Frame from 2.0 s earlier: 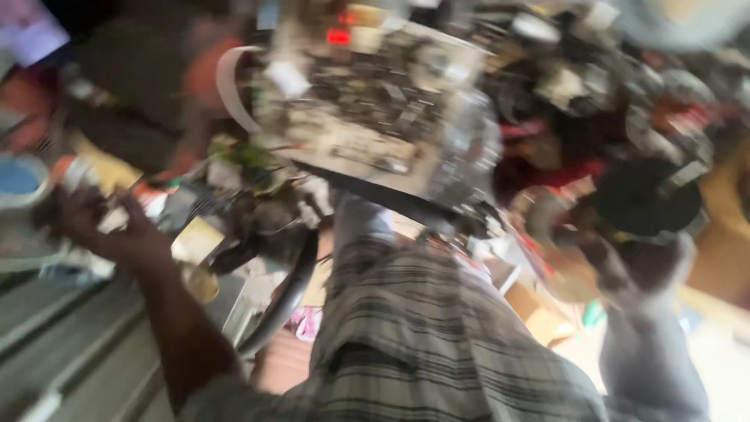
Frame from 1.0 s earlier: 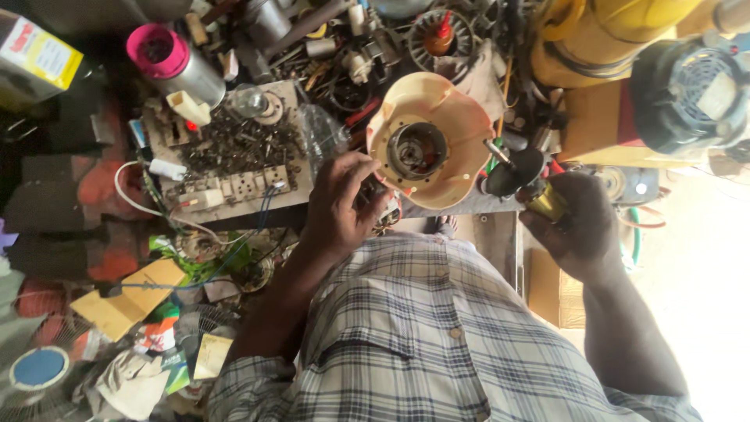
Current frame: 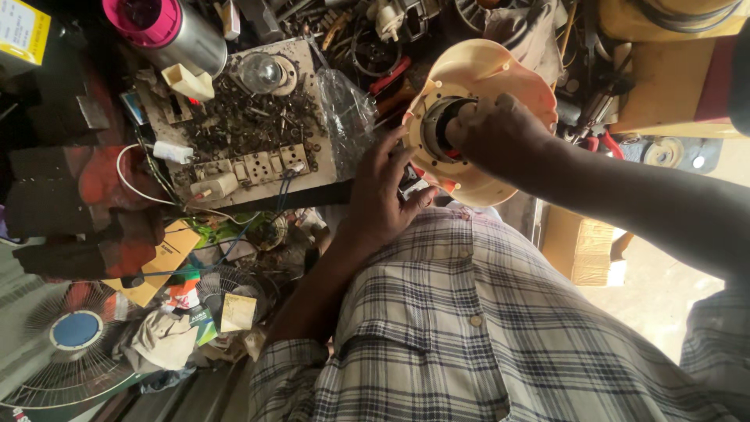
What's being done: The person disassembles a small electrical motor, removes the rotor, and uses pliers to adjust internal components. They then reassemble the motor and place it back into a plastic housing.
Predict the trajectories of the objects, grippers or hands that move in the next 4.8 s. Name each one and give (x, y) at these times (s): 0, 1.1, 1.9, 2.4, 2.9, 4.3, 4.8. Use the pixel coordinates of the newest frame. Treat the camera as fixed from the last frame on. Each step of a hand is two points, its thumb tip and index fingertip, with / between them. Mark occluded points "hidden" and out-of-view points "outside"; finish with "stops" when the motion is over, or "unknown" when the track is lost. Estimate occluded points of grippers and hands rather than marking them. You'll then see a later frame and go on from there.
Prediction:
motor stator with metal bracket and wires: (415, 184) (417, 186) (413, 191) (411, 194) (410, 191) (410, 191) (406, 199)
clear plastic bag: (347, 115) (347, 115) (347, 115) (347, 115) (348, 107) (580, 33) (579, 61)
left hand: (437, 193)/(411, 145) (439, 197)/(419, 156) (404, 189)/(381, 152) (404, 202)/(388, 171) (353, 151)/(328, 126) (368, 189)/(349, 155) (405, 212)/(379, 167)
right hand: (478, 149)/(473, 128) (477, 152)/(464, 131) (469, 144)/(464, 128) (458, 141)/(459, 120) (470, 150)/(464, 118) (538, 71)/(540, 59) (561, 101)/(607, 53)

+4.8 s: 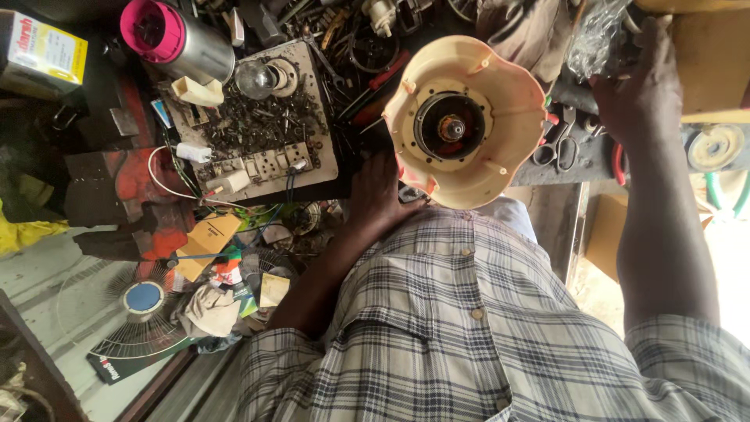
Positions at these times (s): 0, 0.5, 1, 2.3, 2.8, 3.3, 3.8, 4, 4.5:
motor stator with metal bracket and wires: (407, 193) (392, 197) (364, 206) (330, 238) (326, 379) outside (351, 361) (376, 323) outside
left hand: (422, 203)/(395, 158) (394, 206)/(373, 162) (369, 205)/(330, 162) (292, 237)/(252, 185) (287, 271)/(296, 221) (353, 227)/(422, 215) (347, 240)/(393, 230) (372, 273)/(403, 259) (374, 320)/(353, 258)
right hand: (597, 83)/(652, 25) (583, 131)/(648, 79) (571, 133)/(643, 80) (579, 173)/(595, 134) (573, 189)/(585, 128) (501, 203)/(510, 126) (435, 230)/(422, 158) (411, 256)/(372, 191) (435, 256)/(415, 176)

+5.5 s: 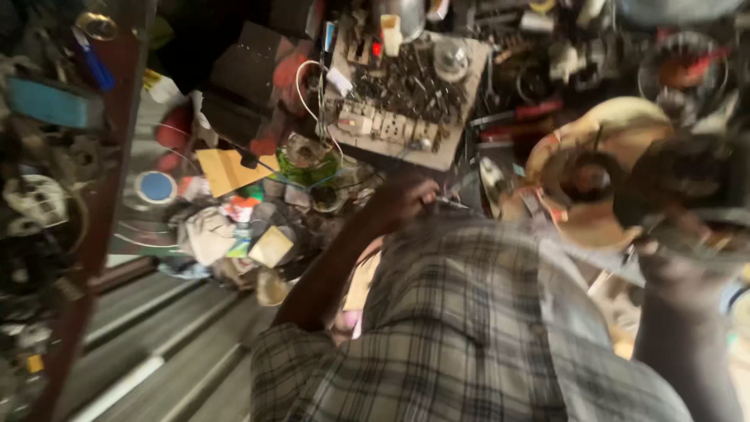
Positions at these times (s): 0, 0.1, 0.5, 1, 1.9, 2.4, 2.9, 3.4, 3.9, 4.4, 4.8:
motor stator with metal bracket and wires: (691, 197) (688, 195) (548, 184) (434, 204) (390, 198) (392, 190) (407, 190) (419, 194) (429, 226) (425, 230) (422, 220)
beige cloth rag: (678, 144) (678, 144) (678, 144) (678, 144) (678, 144) (678, 144) (650, 165) (682, 126) stops
small steel cup of grease: outside outside outside outside outside outside outside outside (497, 10) (528, 37) (526, 47)
left hand: (426, 197)/(433, 190) (435, 206)/(440, 192) (430, 233)/(414, 164) (437, 242)/(420, 174) (341, 175)/(400, 188) (346, 160)/(404, 173) (361, 160)/(415, 182) (377, 178)/(423, 184) (391, 216)/(399, 203) (388, 218)/(390, 205) (376, 201)/(407, 199)
right hand: (747, 212)/(689, 180) (734, 211)/(682, 176) (559, 238)/(552, 156) (458, 241)/(454, 174) (659, 205)/(699, 172) (657, 203)/(709, 179) (640, 200)/(654, 192) (674, 116)/(698, 82) (508, 12)/(523, 20) (537, 94)/(548, 6) (586, 69)/(598, 36)

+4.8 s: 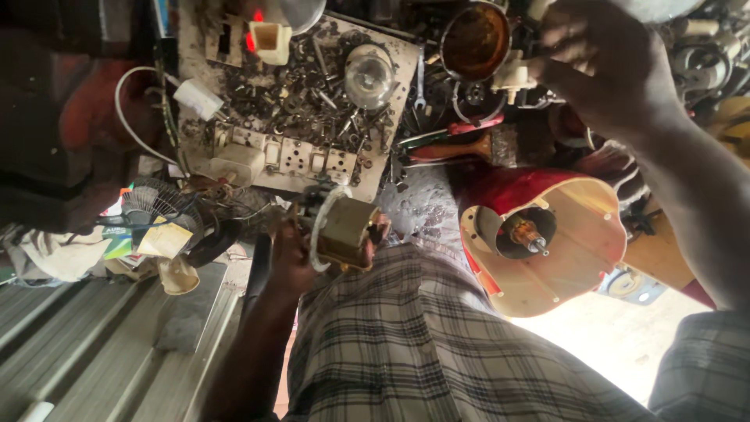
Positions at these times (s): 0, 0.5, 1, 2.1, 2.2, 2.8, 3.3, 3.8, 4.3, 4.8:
motor stator with metal bracket and wires: (346, 231) (333, 233) (358, 236) (363, 231) (362, 230) (320, 212) (317, 206) (324, 208) (332, 214) (331, 212)
left hand: (289, 218)/(326, 202) (328, 249)/(314, 211) (291, 216)/(321, 202) (303, 228)/(322, 200) (309, 231)/(320, 204) (287, 214)/(294, 200) (255, 198)/(291, 190) (263, 206)/(294, 203) (272, 209)/(316, 196) (270, 207)/(304, 193)
right hand: (531, 72)/(549, 24) (445, 83)/(443, 49) (459, 53)/(457, 58) (472, 38)/(474, 41) (474, 45)/(481, 47) (562, 260)/(557, 241) (548, 251)/(535, 236) (537, 245)/(526, 226) (530, 249)/(522, 223) (538, 259)/(540, 239)

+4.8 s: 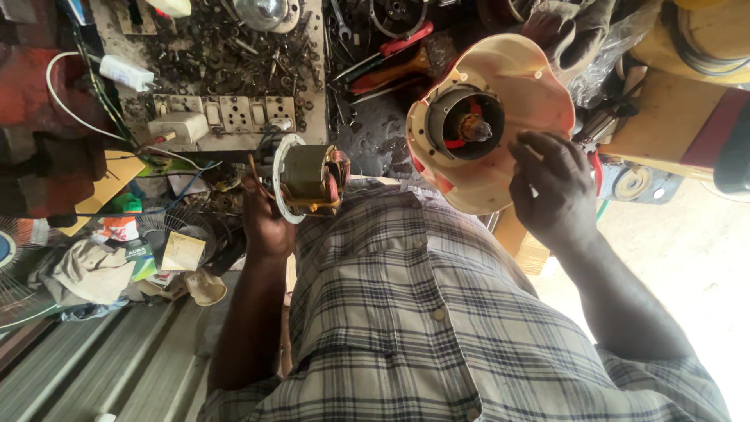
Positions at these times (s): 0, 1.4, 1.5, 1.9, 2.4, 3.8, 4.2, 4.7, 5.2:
motor stator with metal bracket and wires: (308, 177) (340, 184) (348, 184) (347, 181) (324, 187) (329, 177) (311, 179) (225, 201) (288, 181)
left hand: (247, 182)/(279, 165) (307, 201)/(304, 193) (296, 202)/(310, 201) (298, 201)/(311, 200) (292, 200)/(286, 185) (285, 191)/(297, 195) (278, 197)/(277, 185) (156, 233)/(202, 187) (220, 185)/(249, 171)

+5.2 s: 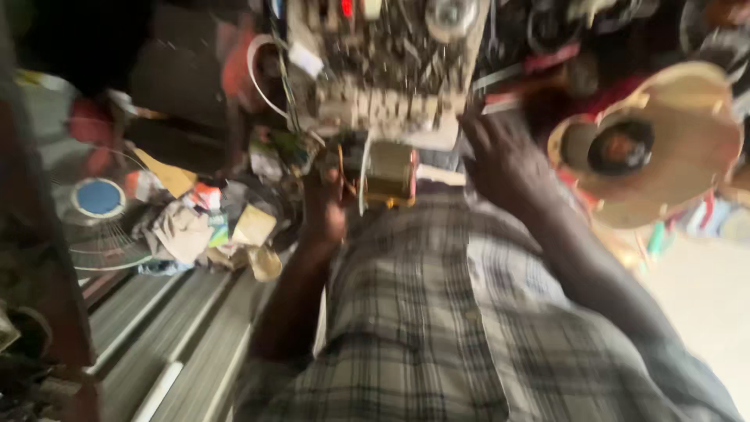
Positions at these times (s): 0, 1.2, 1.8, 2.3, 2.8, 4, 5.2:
motor stator with metal bracket and wires: (384, 173) (353, 170) (361, 167) (380, 161) (384, 157) (390, 150) (371, 143)
left hand: (328, 168)/(346, 158) (299, 168)/(313, 154) (302, 163)/(319, 145) (324, 151)/(335, 135) (330, 146)/(341, 131) (336, 140)/(344, 122) (314, 131)/(333, 113)
right hand: (463, 158)/(460, 112) (447, 129)/(442, 113) (440, 83)/(447, 63) (462, 83)/(455, 54) (465, 84)/(454, 40) (459, 76)/(464, 51) (624, 179)/(656, 173)

